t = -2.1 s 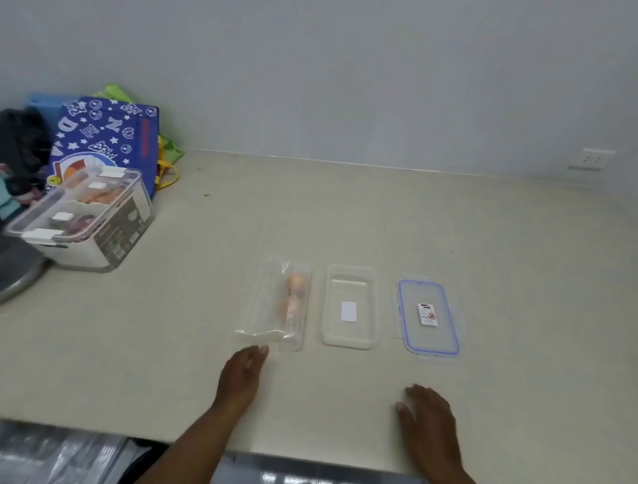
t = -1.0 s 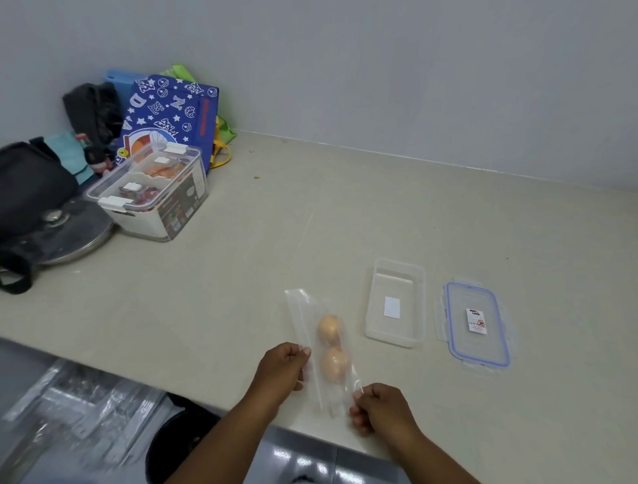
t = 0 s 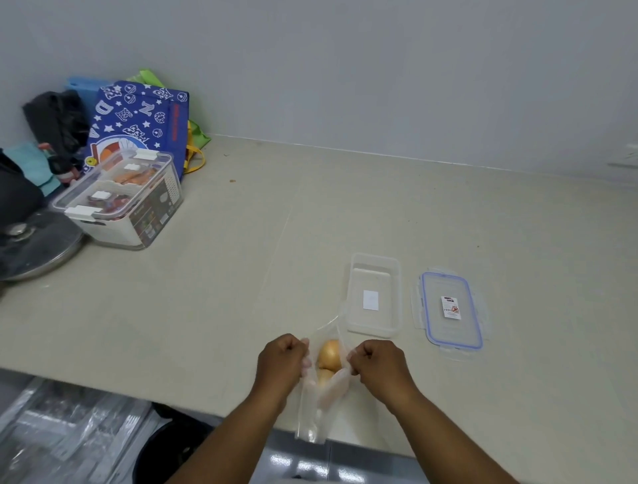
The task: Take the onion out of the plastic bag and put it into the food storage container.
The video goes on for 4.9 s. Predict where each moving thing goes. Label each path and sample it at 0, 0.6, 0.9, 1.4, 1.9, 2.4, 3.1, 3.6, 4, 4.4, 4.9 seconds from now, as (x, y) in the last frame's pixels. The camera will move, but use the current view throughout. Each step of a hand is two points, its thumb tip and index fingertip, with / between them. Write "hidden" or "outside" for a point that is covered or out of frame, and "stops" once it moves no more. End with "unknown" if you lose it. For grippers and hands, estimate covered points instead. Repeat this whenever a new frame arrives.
clear plastic zip bag: (324, 381) (321, 370) (318, 376) (318, 380) (328, 367) (327, 364) (318, 382) (329, 369) (328, 368) (325, 369) (306, 357)
yellow onion: (325, 378) (322, 376) (321, 367) (320, 353) (363, 303) (367, 311) stops
yellow onion: (330, 354) (328, 342) (328, 342) (328, 342) (328, 342) (328, 342) (320, 364) (366, 281) (370, 286) (367, 288) (373, 288)
left hand: (302, 342)/(304, 358) (304, 354)/(299, 360) (305, 364)/(301, 365) (302, 359)/(298, 362) (305, 355)/(302, 359) (304, 354)/(302, 359) (303, 356)/(302, 362) (299, 357)/(302, 362) (299, 364)/(299, 369) (296, 363)/(296, 369) (300, 365)/(290, 355)
right hand: (356, 357)/(353, 369) (343, 356)/(336, 345) (330, 380)/(316, 366) (329, 366)/(319, 331) (366, 312)/(368, 302) (347, 304)/(345, 295) (333, 368)/(319, 344) (355, 292)/(367, 271) (365, 292)/(374, 285) (363, 292)/(366, 282) (305, 389)/(300, 355)

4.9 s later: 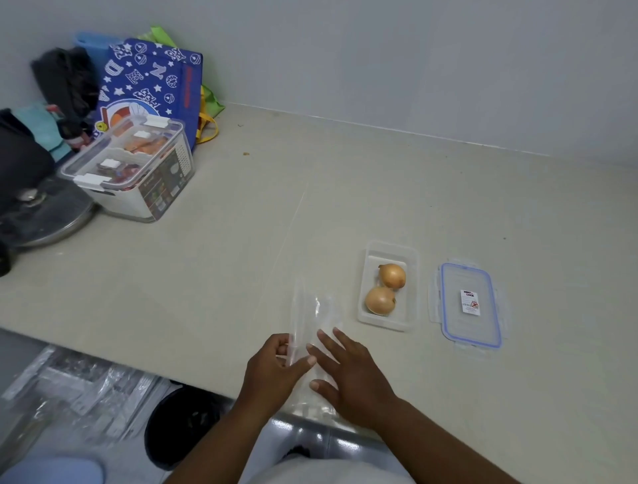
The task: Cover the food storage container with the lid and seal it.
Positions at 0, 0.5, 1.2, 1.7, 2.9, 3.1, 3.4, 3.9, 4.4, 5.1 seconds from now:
clear plastic zip bag: (315, 344) (307, 354) (303, 289) (302, 279) (296, 277) stops
blue-rimmed clear container lid: (470, 304) (470, 304) (470, 304) (470, 304) (477, 310) (495, 306) (434, 285) (389, 282) stops
left hand: (309, 354)/(299, 343) (278, 389)/(279, 351) (285, 314)/(283, 286) (292, 302)/(289, 277) (457, 298)/(433, 288) (471, 289)/(446, 275) (413, 269)/(388, 258) (373, 272)/(347, 256) (373, 275)/(357, 268) (374, 278)/(362, 275)
right hand: (313, 379)/(310, 343) (318, 394)/(324, 357) (302, 316)/(314, 284) (301, 313)/(318, 280) (499, 316)/(515, 320) (515, 314)/(532, 314) (458, 292)/(474, 282) (411, 285)/(431, 276) (408, 289)/(422, 293) (402, 286)/(415, 291)

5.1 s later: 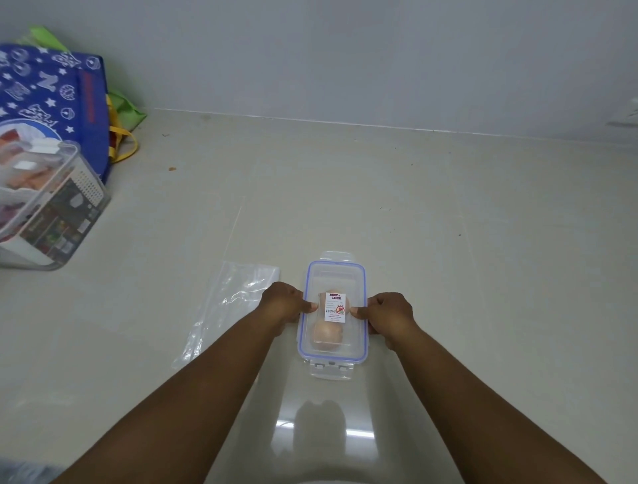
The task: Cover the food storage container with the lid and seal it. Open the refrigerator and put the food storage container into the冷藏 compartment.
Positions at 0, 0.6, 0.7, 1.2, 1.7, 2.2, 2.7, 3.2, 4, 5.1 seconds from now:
yellow onion: (327, 333) (327, 333) (327, 333) (327, 333) (350, 373) (354, 381) stops
yellow onion: (333, 303) (333, 303) (333, 303) (333, 303) (299, 353) (306, 386) stops
clear plastic food container: (333, 315) (334, 320) (334, 319) (335, 324) (325, 369) (330, 382) (331, 380) (330, 376) (326, 381) (326, 381)
blue-rimmed clear container lid: (334, 310) (335, 315) (334, 315) (336, 319) (325, 363) (331, 375) (332, 373) (332, 369) (330, 375) (330, 375)
left hand: (317, 306)/(304, 304) (319, 311)/(299, 312) (317, 312)/(300, 314) (317, 323)/(301, 330) (290, 340)/(273, 338) (285, 368)/(266, 368) (284, 365)/(272, 367) (284, 357)/(276, 357) outside/(391, 480) unknown
right hand: (348, 312)/(364, 314) (346, 312)/(367, 319) (346, 312)/(366, 318) (353, 316)/(368, 323) (333, 337)/(326, 322) (379, 376)/(397, 385) (374, 380)/(390, 382) (374, 372)/(387, 381) outside unknown

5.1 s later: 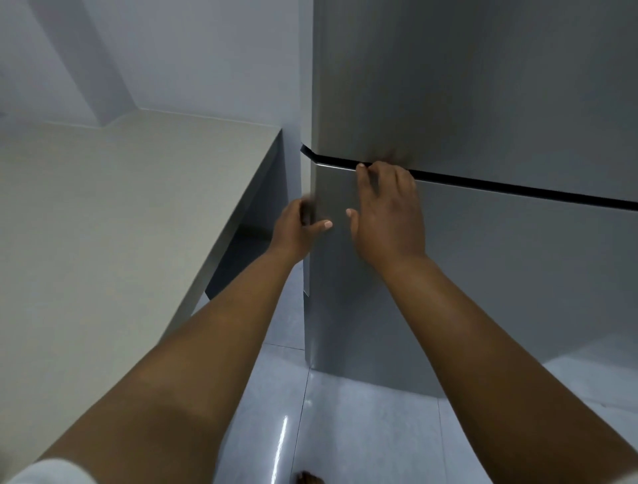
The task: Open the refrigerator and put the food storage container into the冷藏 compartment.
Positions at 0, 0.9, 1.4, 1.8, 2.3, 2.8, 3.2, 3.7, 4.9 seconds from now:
yellow onion: outside outside outside outside outside outside outside outside (346, 392)
yellow onion: outside outside outside outside outside outside outside outside (298, 390)
clear plastic food container: outside outside outside outside outside outside outside outside (317, 380)
blue-rimmed clear container lid: outside outside outside outside outside outside outside outside (318, 374)
grey lower refrigerator door: (469, 294) (483, 380) outside outside outside (542, 460) stops
left hand: (331, 223)/(317, 207) (347, 483)/(344, 440) outside outside outside outside outside outside (286, 384)/(279, 353)
right hand: (353, 211)/(369, 168) (340, 453)/(463, 396) outside unknown

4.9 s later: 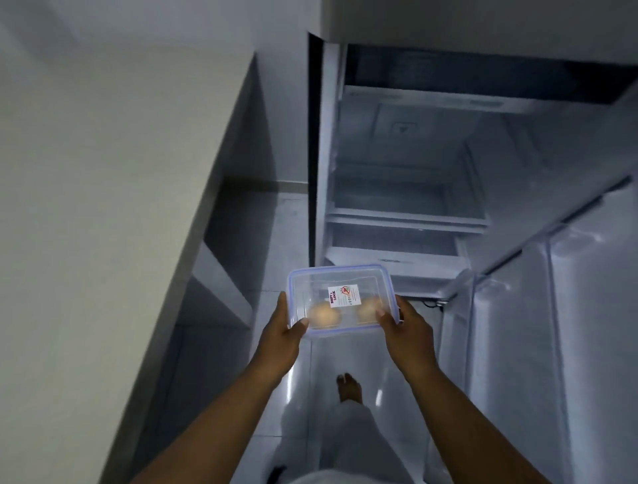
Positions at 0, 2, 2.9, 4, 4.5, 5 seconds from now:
yellow onion: (371, 311) (404, 195) hidden hidden hidden hidden
yellow onion: (323, 315) (387, 193) hidden hidden hidden hidden
clear plastic food container: (342, 303) (398, 204) (398, 204) (398, 204) hidden hidden
blue-rimmed clear container lid: (343, 297) (399, 198) (399, 198) (399, 198) hidden hidden
grey lower refrigerator door: (553, 339) (553, 339) (553, 339) (594, 372) (506, 293) (490, 236)
left hand: (312, 311)/(298, 284) (371, 209)/(358, 200) (448, 479)/(444, 415) outside (418, 473)/(399, 341) (359, 253)/(316, 189)
right hand: (383, 305)/(386, 292) (416, 219)/(429, 214) outside outside (559, 427)/(591, 343) (363, 205)/(400, 135)

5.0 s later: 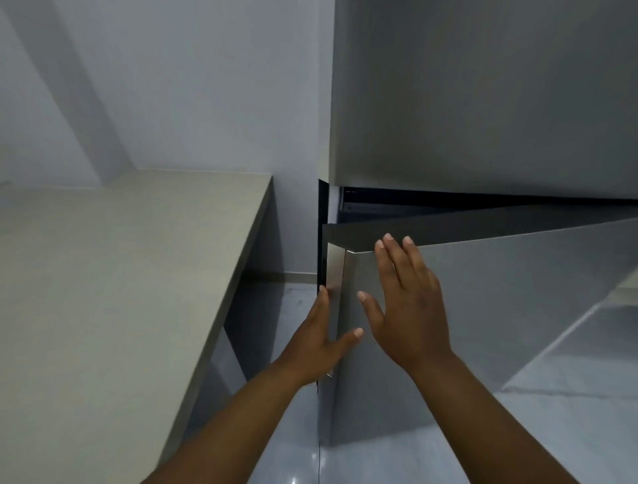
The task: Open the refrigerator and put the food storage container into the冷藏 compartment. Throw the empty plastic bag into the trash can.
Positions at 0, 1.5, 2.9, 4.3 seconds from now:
grey lower refrigerator door: (469, 314) (296, 350) hidden hidden
left hand: (363, 325)/(329, 279) outside outside outside
right hand: (364, 289)/(384, 243) outside/(130, 451) outside outside

